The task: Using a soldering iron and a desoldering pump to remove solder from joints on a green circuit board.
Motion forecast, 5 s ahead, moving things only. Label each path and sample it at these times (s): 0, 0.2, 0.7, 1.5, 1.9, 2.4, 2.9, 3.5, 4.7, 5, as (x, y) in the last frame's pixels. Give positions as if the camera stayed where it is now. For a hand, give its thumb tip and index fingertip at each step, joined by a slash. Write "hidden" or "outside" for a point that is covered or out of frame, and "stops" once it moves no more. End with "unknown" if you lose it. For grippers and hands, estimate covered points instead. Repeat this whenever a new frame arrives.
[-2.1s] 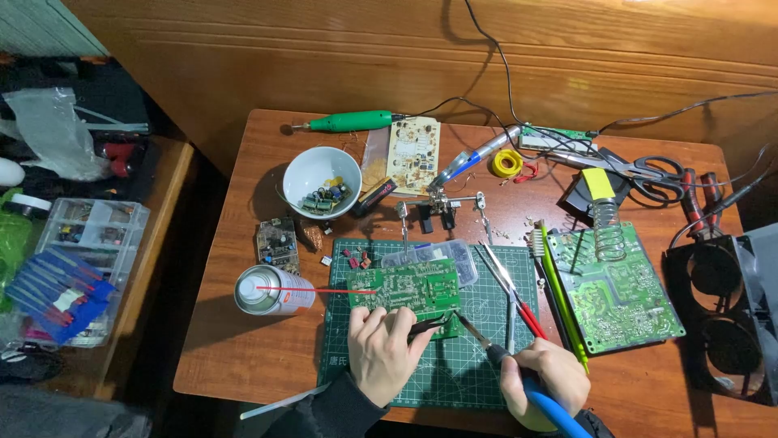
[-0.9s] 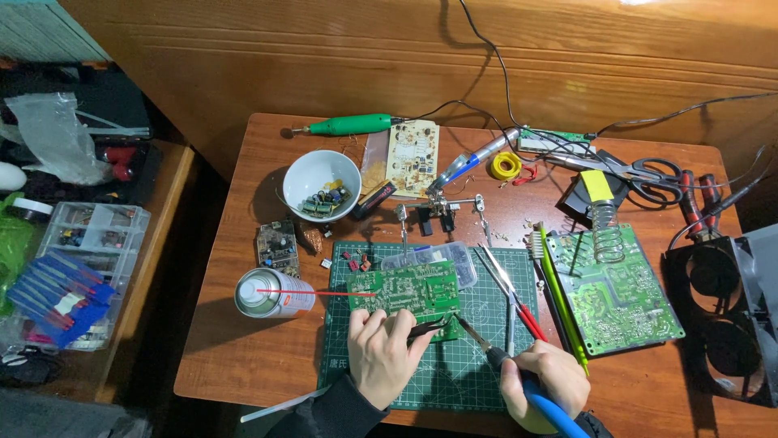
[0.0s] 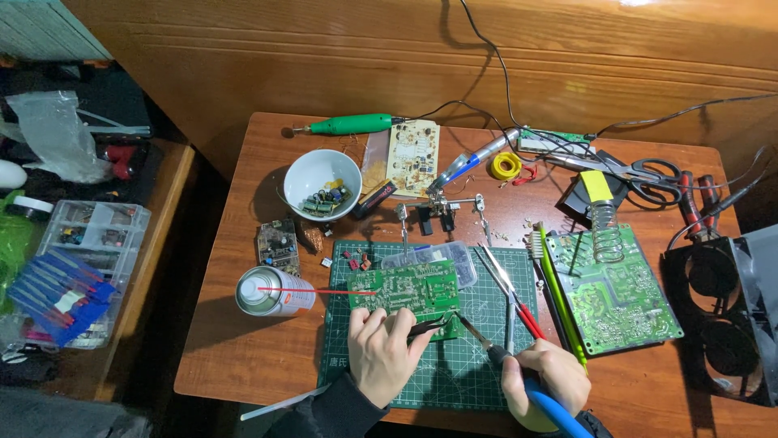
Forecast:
blue-handled desoldering iron: (526, 380) (526, 380) (526, 380) (536, 384) (538, 385) (540, 401) (537, 391) (533, 386) stops
left hand: (439, 326)/(407, 330) (439, 326)/(407, 330) (437, 325)/(407, 330) (438, 326)/(408, 330) (440, 330)/(408, 333) (420, 327)/(409, 333) (423, 327)/(405, 341) (446, 345)/(409, 337) stops
right hand: (509, 352)/(512, 370) (506, 353)/(511, 370) (508, 353)/(512, 371) (524, 359)/(524, 375) (525, 359)/(527, 374) (532, 389)/(533, 402) (526, 368)/(531, 389) (520, 357)/(522, 378) (512, 352)/(516, 374) (517, 356)/(518, 376)

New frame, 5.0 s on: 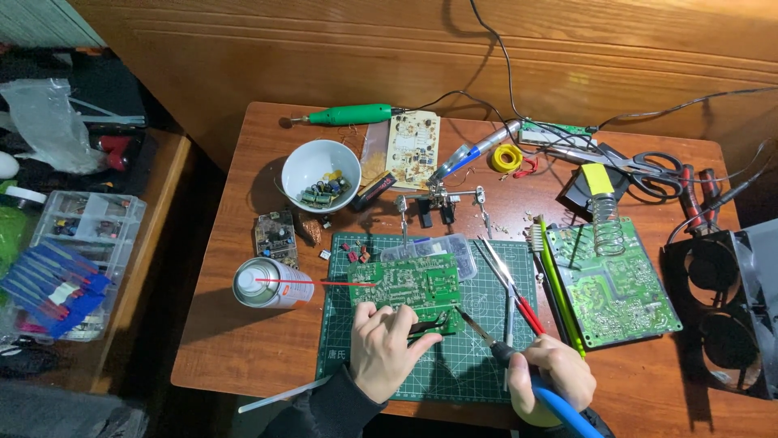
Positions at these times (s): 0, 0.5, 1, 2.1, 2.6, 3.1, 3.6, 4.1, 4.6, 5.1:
blue-handled desoldering iron: (529, 377) (526, 375) (527, 375) (548, 381) (550, 382) (548, 381) (548, 381) (541, 374) (536, 371) (532, 374)
black tweezers: (422, 327) (422, 327) (423, 327) (424, 341) (456, 359) (455, 354) (442, 340) hidden hidden hidden
left hand: (445, 336)/(410, 330) (444, 335)/(410, 329) (444, 335)/(411, 328) (448, 361)/(419, 337) (455, 364)/(443, 358) (452, 355)/(439, 357) (452, 344)/(441, 344) (438, 322)/(429, 318) stops
right hand: (518, 348)/(518, 369) (514, 346)/(517, 367) (516, 347)/(518, 368) (559, 370)/(554, 375) (556, 371)/(555, 375) (553, 368)/(551, 376) (552, 365)/(549, 371) (535, 346)/(537, 362) (528, 346)/(530, 360) (520, 344)/(523, 363)

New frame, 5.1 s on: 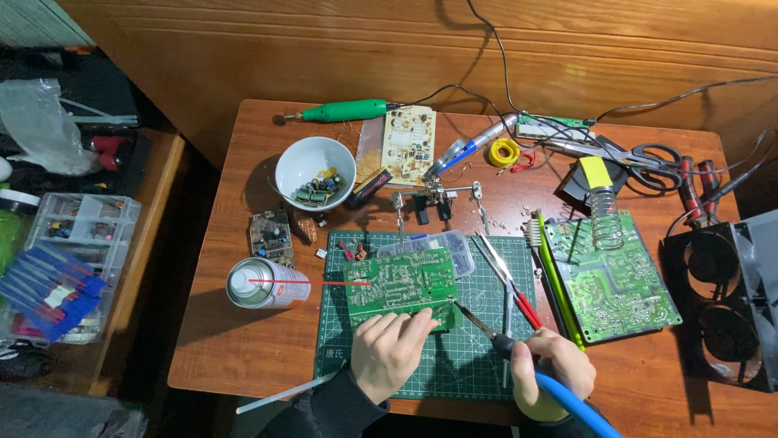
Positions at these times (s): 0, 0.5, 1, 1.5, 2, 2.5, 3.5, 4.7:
left hand: (437, 319)/(429, 314) (436, 322)/(427, 314) (429, 317)/(423, 311) (426, 317)/(421, 308) (418, 313)/(422, 302) (439, 325)/(418, 294) stops

